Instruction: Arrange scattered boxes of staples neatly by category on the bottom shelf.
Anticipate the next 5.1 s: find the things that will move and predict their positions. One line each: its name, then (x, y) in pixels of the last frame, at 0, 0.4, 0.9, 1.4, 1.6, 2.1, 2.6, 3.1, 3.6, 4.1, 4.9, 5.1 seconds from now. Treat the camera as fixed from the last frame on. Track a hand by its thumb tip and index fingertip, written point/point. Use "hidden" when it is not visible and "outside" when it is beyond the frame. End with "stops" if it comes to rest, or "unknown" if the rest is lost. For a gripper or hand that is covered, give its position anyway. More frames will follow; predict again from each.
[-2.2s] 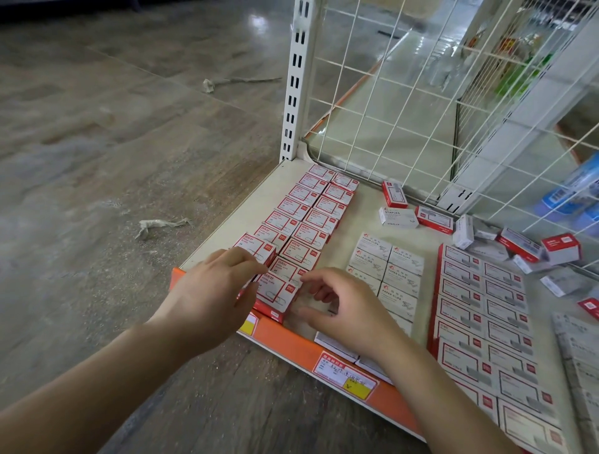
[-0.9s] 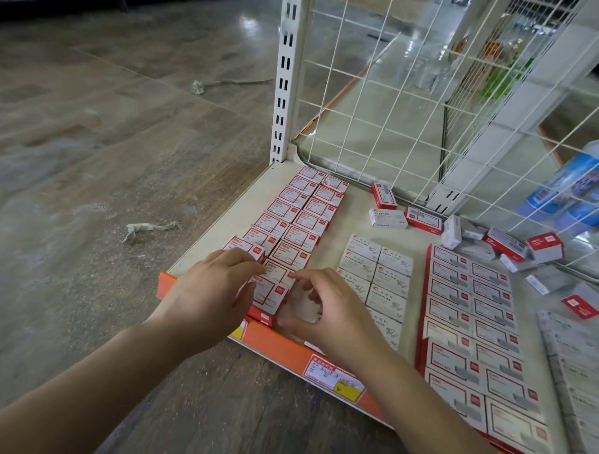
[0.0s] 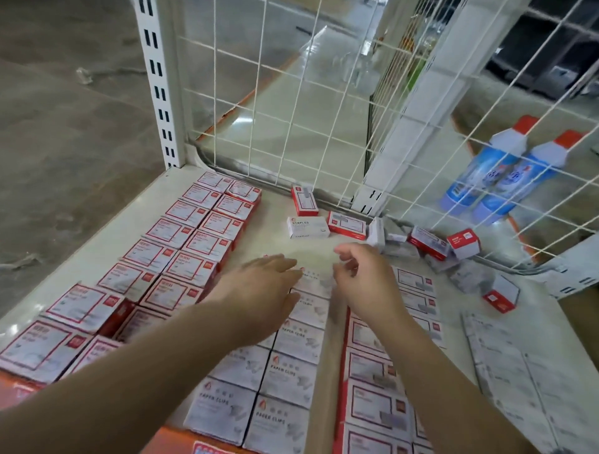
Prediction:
white staples box: (307, 227) (307, 227) (303, 229) (320, 229) (332, 233) (329, 284) (321, 294) (330, 304) (387, 331) (466, 344) (525, 334) (523, 332)
left hand: (308, 280)/(318, 250) (313, 271)/(316, 269) (310, 278)/(319, 270) (311, 270)/(319, 254) (305, 268)/(312, 260) (303, 284)/(309, 264) (286, 295)/(298, 271) (296, 302)/(300, 265) (334, 321)/(346, 288) (417, 346)/(421, 313) (541, 389)/(536, 346) (540, 386)/(530, 345)
right hand: (334, 259)/(332, 241) (330, 239)/(319, 219) (314, 235)/(309, 216) (324, 243)/(333, 225) (336, 249)/(346, 228) (338, 307)/(345, 269) (333, 317)/(340, 280) (344, 326)/(346, 291) (404, 359)/(411, 321) (493, 376)/(497, 342) (567, 360)/(556, 328) (567, 357)/(555, 327)

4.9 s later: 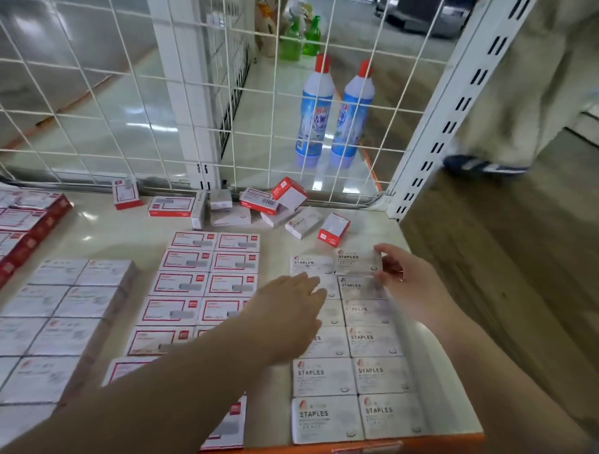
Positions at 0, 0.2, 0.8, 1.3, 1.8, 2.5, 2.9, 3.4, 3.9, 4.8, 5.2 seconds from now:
red and white paper clip box: (333, 229) (333, 229) (333, 229) (333, 229) (334, 228) (297, 263) (279, 287) (260, 266) (266, 301) (263, 269) (257, 282)
left hand: (328, 307)/(334, 269) (338, 304)/(339, 269) (336, 292)/(336, 281) (324, 287)/(326, 263) (283, 264)/(286, 246) (254, 270)/(268, 225) (261, 339)/(268, 294) (234, 255)/(244, 253) (247, 280)/(259, 278) (247, 277)/(251, 265) (231, 280)/(243, 273)
right hand: (376, 273)/(367, 247) (379, 270)/(369, 247) (370, 268)/(364, 261) (369, 258)/(367, 237) (328, 233)/(338, 223) (296, 272)/(298, 247) (281, 289)/(283, 263) (279, 290)/(273, 268) (269, 283)/(267, 265) (276, 270)/(280, 268) (267, 304)/(263, 265)

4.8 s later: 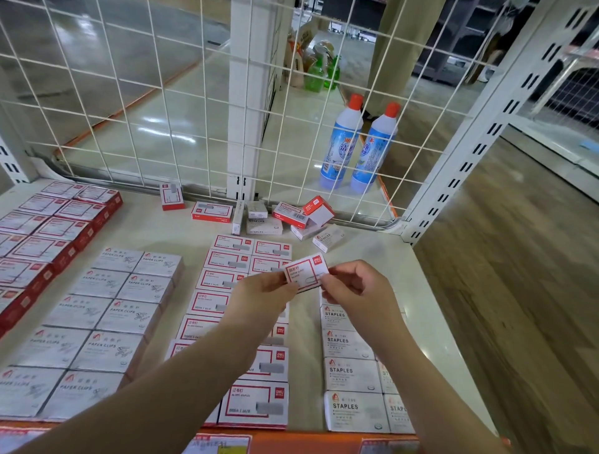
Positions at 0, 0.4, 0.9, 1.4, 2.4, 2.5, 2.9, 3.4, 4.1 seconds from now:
red and white paper clip box: (306, 272) (301, 284) (295, 283) (256, 271) outside outside outside outside outside
left hand: (293, 278)/(293, 269) (279, 280)/(287, 275) (277, 287)/(284, 268) (210, 266)/(222, 244) outside outside outside outside outside
right hand: (319, 274)/(323, 273) (308, 304)/(309, 269) (299, 306)/(306, 276) (258, 296)/(267, 262) outside/(2, 277) outside outside outside outside

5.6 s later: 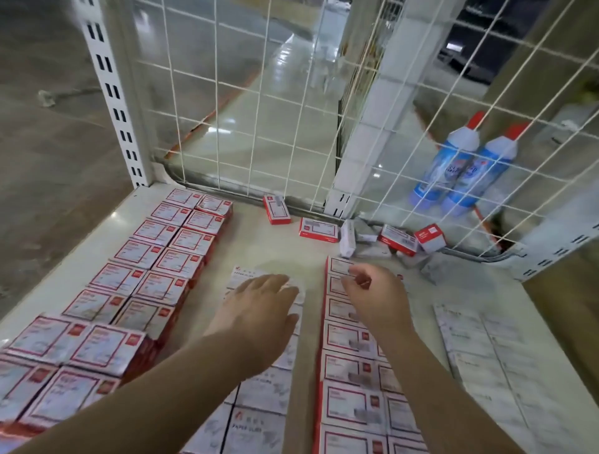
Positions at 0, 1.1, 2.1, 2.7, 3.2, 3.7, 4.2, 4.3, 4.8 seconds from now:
white staples box: (347, 238) (331, 240) (303, 318) (302, 325) (376, 333) (479, 316) (488, 301) (491, 297) (474, 297)
left hand: (304, 298)/(308, 263) (287, 273)/(289, 246) (277, 330)/(276, 292) (267, 327)/(271, 289) (304, 337)/(317, 302) (403, 354)/(395, 327) (466, 349)/(445, 332) (468, 338)/(449, 321) (460, 323)/(457, 304)
right hand: (345, 272)/(344, 267) (350, 247)/(345, 241) (319, 331)/(318, 297) (326, 335)/(325, 303) (396, 354)/(394, 311) (493, 334)/(487, 303) (495, 314)/(488, 290) (495, 310)/(490, 289) (477, 303)/(466, 291)

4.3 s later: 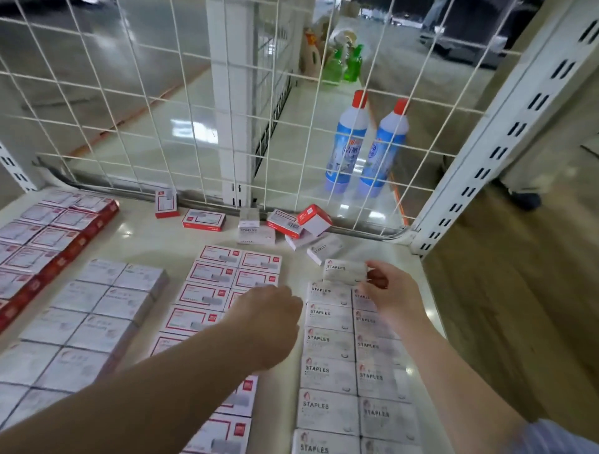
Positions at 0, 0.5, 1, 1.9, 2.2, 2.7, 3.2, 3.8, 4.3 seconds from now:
white staples box: (344, 271) (337, 273) (330, 273) stops
white staples box: (325, 248) (325, 248) (325, 248) (325, 248) (325, 248) (324, 248) (355, 245) (332, 283) (334, 305)
left hand: (303, 312)/(300, 297) (320, 299)/(326, 282) (322, 293)/(327, 284) (319, 288)/(325, 280) (329, 287)/(327, 282) (332, 285)/(327, 274) (329, 281)/(329, 262) (302, 275)/(303, 257) (314, 310)/(310, 295)
right hand: (362, 284)/(355, 264) (351, 279)/(343, 268) (346, 279)/(346, 262) (351, 263)/(351, 250) (343, 251)/(336, 232) (333, 254)/(320, 241) (359, 254)/(367, 256) (342, 294)/(342, 270) (349, 318)/(345, 286)

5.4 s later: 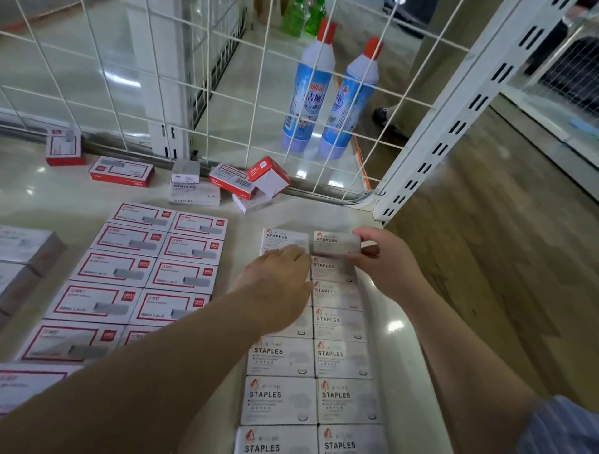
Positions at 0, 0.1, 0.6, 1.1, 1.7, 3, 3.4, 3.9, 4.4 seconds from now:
white staples box: (185, 171) (185, 171) (185, 171) (185, 171) (185, 171) (178, 177) (174, 215) (195, 256) (215, 295)
left hand: (317, 272)/(316, 249) (316, 270)/(315, 251) (314, 264)/(315, 251) (290, 258)/(295, 229) (171, 220)/(177, 205) (134, 227)/(151, 208) (125, 214)/(144, 212) (172, 240)/(182, 244) (201, 257)/(212, 251)
right hand: (346, 251)/(344, 243) (343, 253)/(338, 241) (334, 249)/(333, 230) (337, 245)/(336, 220) (230, 205)/(230, 195) (189, 181)/(197, 194) (194, 230)/(201, 239) (221, 277)/(217, 244) (224, 273)/(212, 256)

